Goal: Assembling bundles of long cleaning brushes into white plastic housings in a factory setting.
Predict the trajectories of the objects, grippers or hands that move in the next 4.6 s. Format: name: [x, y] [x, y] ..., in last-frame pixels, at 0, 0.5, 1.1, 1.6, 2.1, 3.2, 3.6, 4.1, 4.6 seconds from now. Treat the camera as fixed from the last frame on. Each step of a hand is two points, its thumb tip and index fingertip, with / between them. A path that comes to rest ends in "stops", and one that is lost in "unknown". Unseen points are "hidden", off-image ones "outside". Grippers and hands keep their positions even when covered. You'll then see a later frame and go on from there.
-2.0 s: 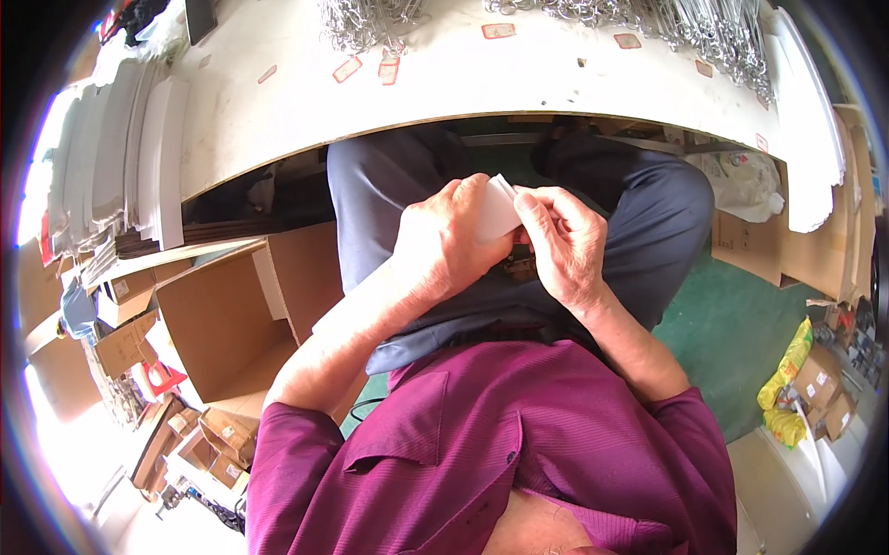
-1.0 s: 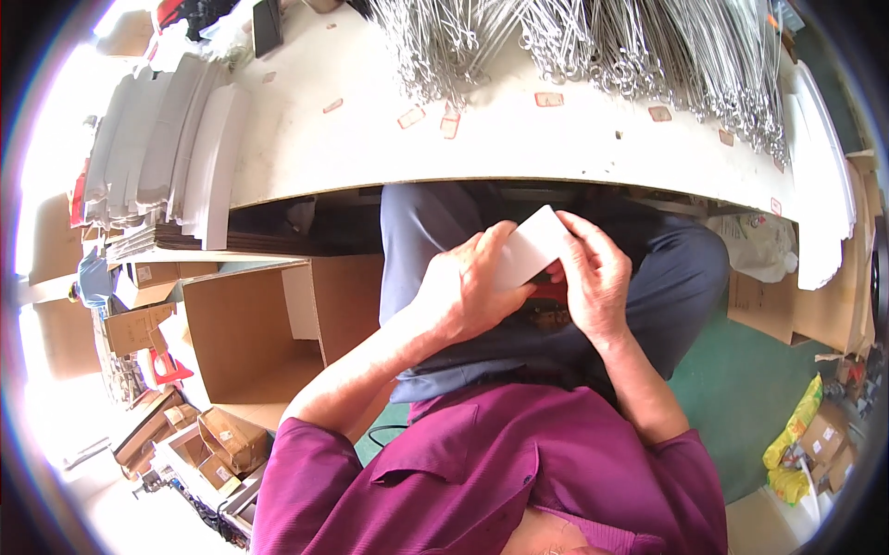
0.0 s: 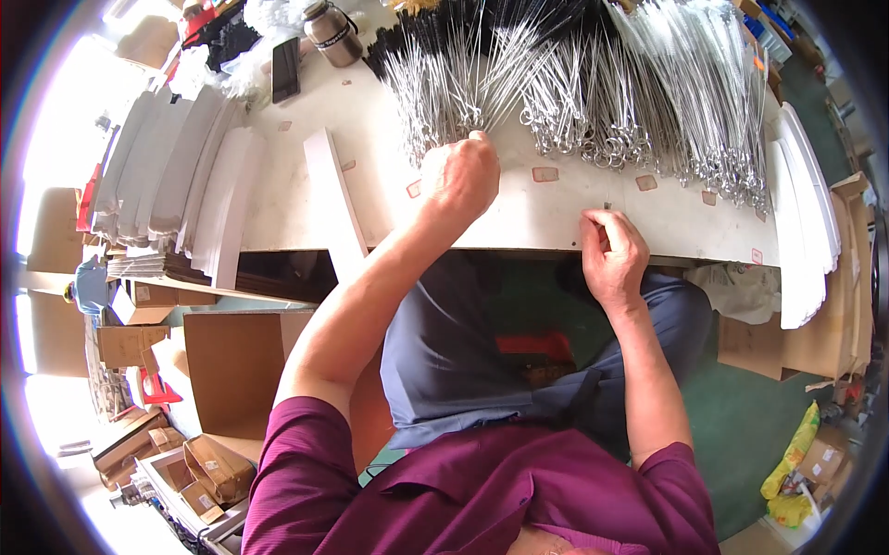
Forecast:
ringed set of black-bristled brushes: [500, 86] [505, 82] [541, 109] [567, 94] [601, 122] [744, 157] [745, 156] [724, 118] [702, 78]
bunch of long white-bristled wire brushes: hidden hidden hidden hidden hidden hidden [677, 116] [697, 90] [708, 15]
left hand: [491, 162]/[473, 160] [499, 146]/[491, 147] [533, 151]/[534, 161] [516, 169]/[521, 172] [506, 100]/[497, 82] [665, 173]/[662, 165] [664, 177]/[659, 174] [691, 132]/[682, 126] [719, 27]/[703, 25]
right hand: [588, 220]/[590, 218] [586, 222]/[589, 218] [546, 98]/[523, 105] [560, 104]/[536, 108] [603, 178]/[575, 188] [726, 193]/[707, 190] [726, 199]/[706, 197] [715, 173]/[694, 172] [699, 112]/[680, 108]

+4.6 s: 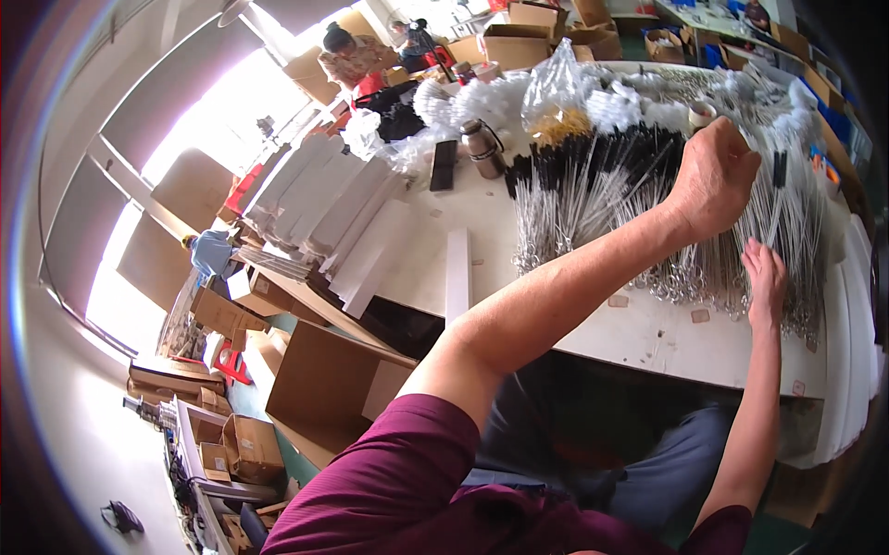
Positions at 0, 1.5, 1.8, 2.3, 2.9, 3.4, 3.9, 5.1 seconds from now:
long white carton: [458, 277] [458, 277] [458, 277] [458, 277] [458, 277] [458, 277] [458, 277] [461, 299]
ringed set of black-bristled brushes: [774, 208] [714, 147] [713, 172] [702, 180] [644, 200] [597, 289] [596, 316] [591, 352]
bunch of long white-bristled wire brushes: [743, 153] [601, 188] [614, 189] [546, 167] [562, 268] [586, 314] [594, 334] [596, 363]
left hand: [750, 163]/[740, 164] [495, 10]/[540, 27] [500, 66]/[518, 87] [297, 54]/[351, 35] [453, 123]/[494, 123] [550, 200]/[554, 212] [557, 233]/[554, 240] [470, 296]/[455, 293]
right hand: [766, 245]/[752, 243] [724, 225]/[706, 236] [726, 229]/[704, 226] [706, 233]/[686, 244] [657, 247]/[635, 262] [616, 350]/[595, 361] [611, 377]/[593, 379] [613, 405]/[604, 411]

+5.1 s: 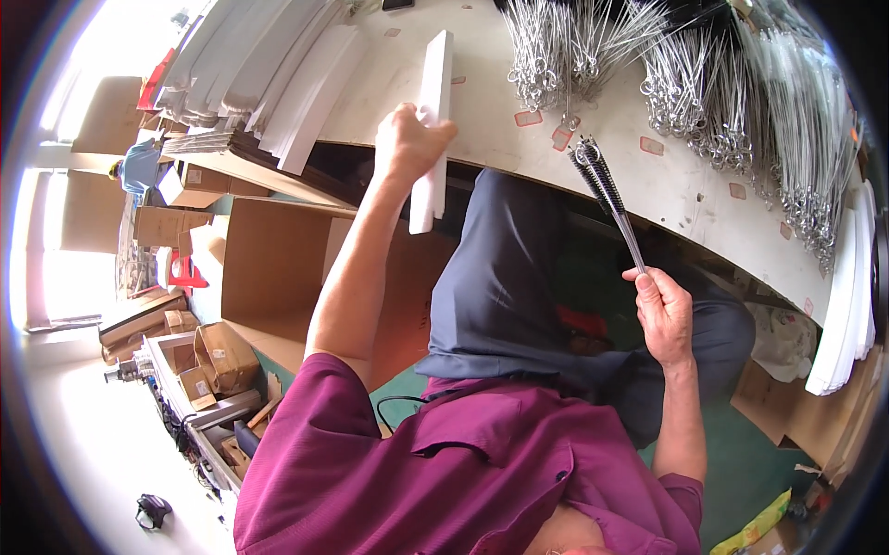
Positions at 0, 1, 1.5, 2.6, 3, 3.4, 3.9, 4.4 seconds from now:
long white carton: [433, 132] [429, 114] [425, 120] [487, 250] [488, 267] [498, 273] [500, 278] [490, 283]
ringed set of black-bristled brushes: [611, 205] [557, 248] [555, 247] [601, 267] [618, 276] [609, 276] [602, 276] [598, 283]
bunch of long white-bristled wire brushes: [618, 219] [567, 262] [567, 265] [604, 264] [618, 264] [609, 264] [601, 267] [597, 274]
left hand: [446, 126]/[424, 126] [446, 96]/[471, 88] [433, 103]/[459, 95] [556, 286]/[574, 240] [549, 281]/[550, 249] [551, 278]/[555, 243] [554, 286]/[559, 245] [547, 287]/[551, 250]
right hand: [640, 276]/[625, 279] [596, 305]/[584, 316] [599, 307]/[582, 327] [584, 292]/[594, 262] [642, 245]/[647, 242] [636, 248]/[629, 234] [623, 249]/[616, 227] [617, 263]/[614, 260]

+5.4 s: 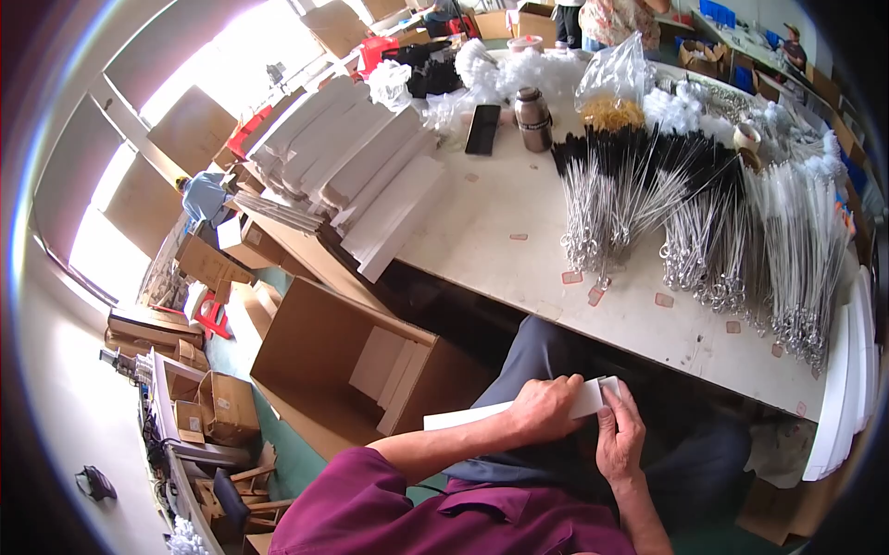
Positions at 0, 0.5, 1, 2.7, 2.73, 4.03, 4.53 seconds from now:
long white carton: [511, 409] [586, 424] [602, 417] [597, 419] [597, 419] [512, 362] [395, 210]
left hand: [582, 416]/[572, 387] [600, 440]/[607, 393] [595, 438]/[608, 396] [589, 441]/[593, 404] [590, 441]/[594, 404] [522, 369]/[519, 358] [426, 208]/[423, 196]
right hand: [606, 406]/[608, 387] [621, 425]/[612, 408] [616, 416]/[621, 397] [611, 407]/[605, 418] [611, 407]/[605, 418] [638, 372]/[639, 358] [663, 335]/[664, 332]

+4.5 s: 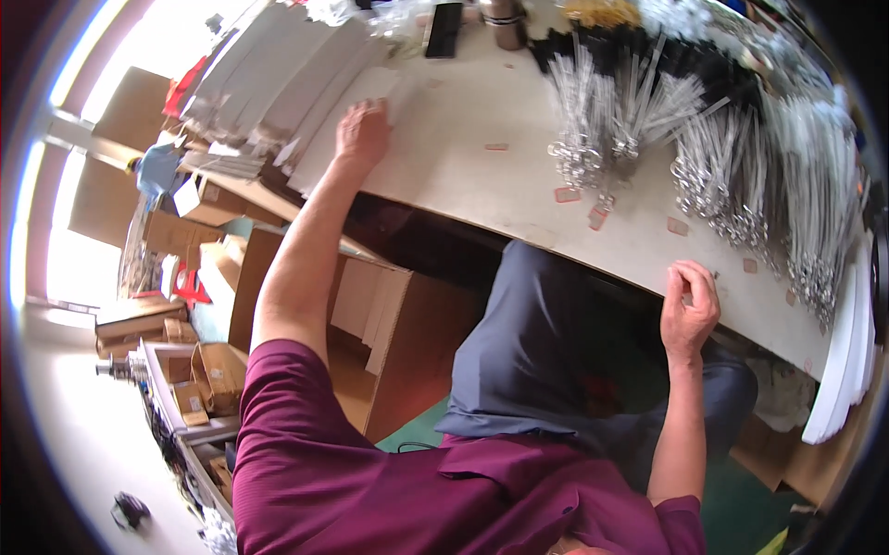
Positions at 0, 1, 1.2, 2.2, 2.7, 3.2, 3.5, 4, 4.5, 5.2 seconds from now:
long white carton: [347, 132] [379, 144] stops
long white carton: hidden [836, 344] [838, 345] [613, 281] [601, 280] [598, 282] [605, 286] [610, 287] [624, 284] [659, 262]
left hand: [384, 123]/[380, 110] [505, 195]/[503, 179] [505, 195]/[503, 179] [646, 322]/[684, 281] [637, 308]/[668, 271] [634, 313]/[667, 279] [632, 320]/[668, 286] [646, 324]/[681, 291] [629, 311]/[654, 267] [647, 277]/[656, 237]
right hand: [676, 270]/[677, 266] [811, 402]/[830, 398] [814, 404]/[833, 399] [680, 341]/[702, 301] [681, 322]/[703, 307] [697, 327]/[689, 323] [705, 329]/[687, 329] [667, 341]/[695, 295] [677, 330]/[702, 293] [693, 301]/[704, 265]

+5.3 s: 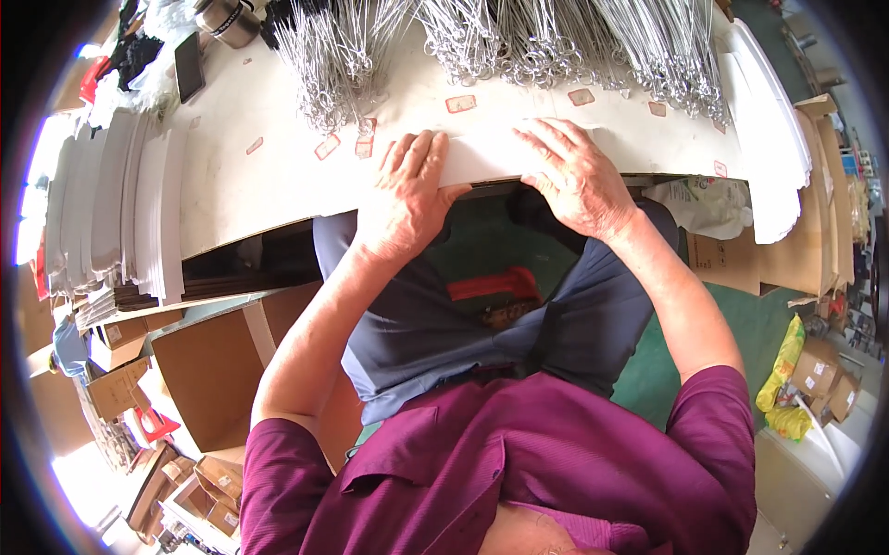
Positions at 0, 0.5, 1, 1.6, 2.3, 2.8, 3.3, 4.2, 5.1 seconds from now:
long white carton: [472, 158] [474, 161] [436, 243] [457, 252] [466, 269] [465, 269] [471, 266] [466, 266] [247, 220]
left hand: [461, 186]/[444, 136] [388, 208]/[363, 154] [478, 255]/[468, 194] [472, 272]/[454, 215] [486, 282]/[478, 239] [485, 276]/[458, 213] [476, 281]/[459, 243] [475, 283]/[461, 235] [249, 137]/[218, 158]
right hand: [529, 176]/[519, 131] [562, 175]/[576, 122] [525, 216]/[510, 187] [504, 240]/[502, 227] [494, 249]/[495, 223] [480, 251]/[477, 243] [490, 237]/[493, 250] [469, 270]/[475, 232] [545, 140]/[545, 133]

